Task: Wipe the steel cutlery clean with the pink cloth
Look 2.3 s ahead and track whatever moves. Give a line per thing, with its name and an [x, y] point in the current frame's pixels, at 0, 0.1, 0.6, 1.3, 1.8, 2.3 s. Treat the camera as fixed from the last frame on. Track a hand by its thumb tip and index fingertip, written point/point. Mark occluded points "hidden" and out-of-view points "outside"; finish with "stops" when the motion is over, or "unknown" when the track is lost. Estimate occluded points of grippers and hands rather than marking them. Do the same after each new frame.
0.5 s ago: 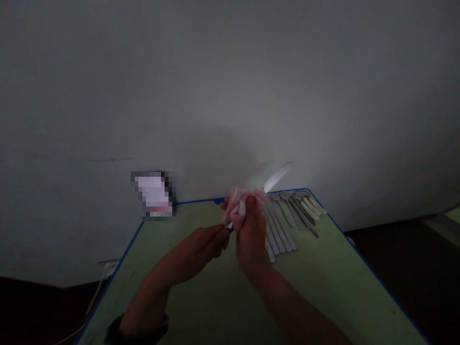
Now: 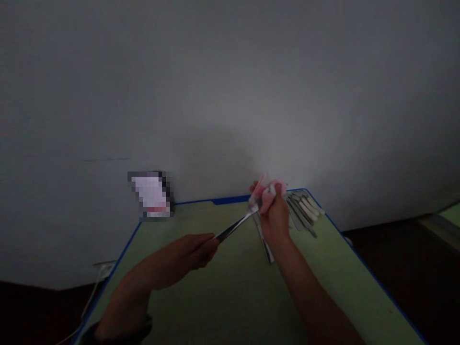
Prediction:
steel table knife: [247, 216] [249, 217] [238, 220] [247, 201] [247, 199] [244, 220]
pink cloth: [267, 194] [276, 190] [246, 200] [229, 211] [229, 213] [254, 198]
left hand: [220, 245]/[210, 262] [219, 246]/[208, 262] [225, 237]/[215, 254] [224, 232]/[220, 250] [227, 230]/[218, 248] [239, 236]/[236, 246]
right hand: [279, 185]/[262, 183] [288, 182]/[273, 179] [262, 195]/[240, 197] [235, 206]/[216, 211] [238, 206]/[220, 206] [263, 192]/[249, 189]

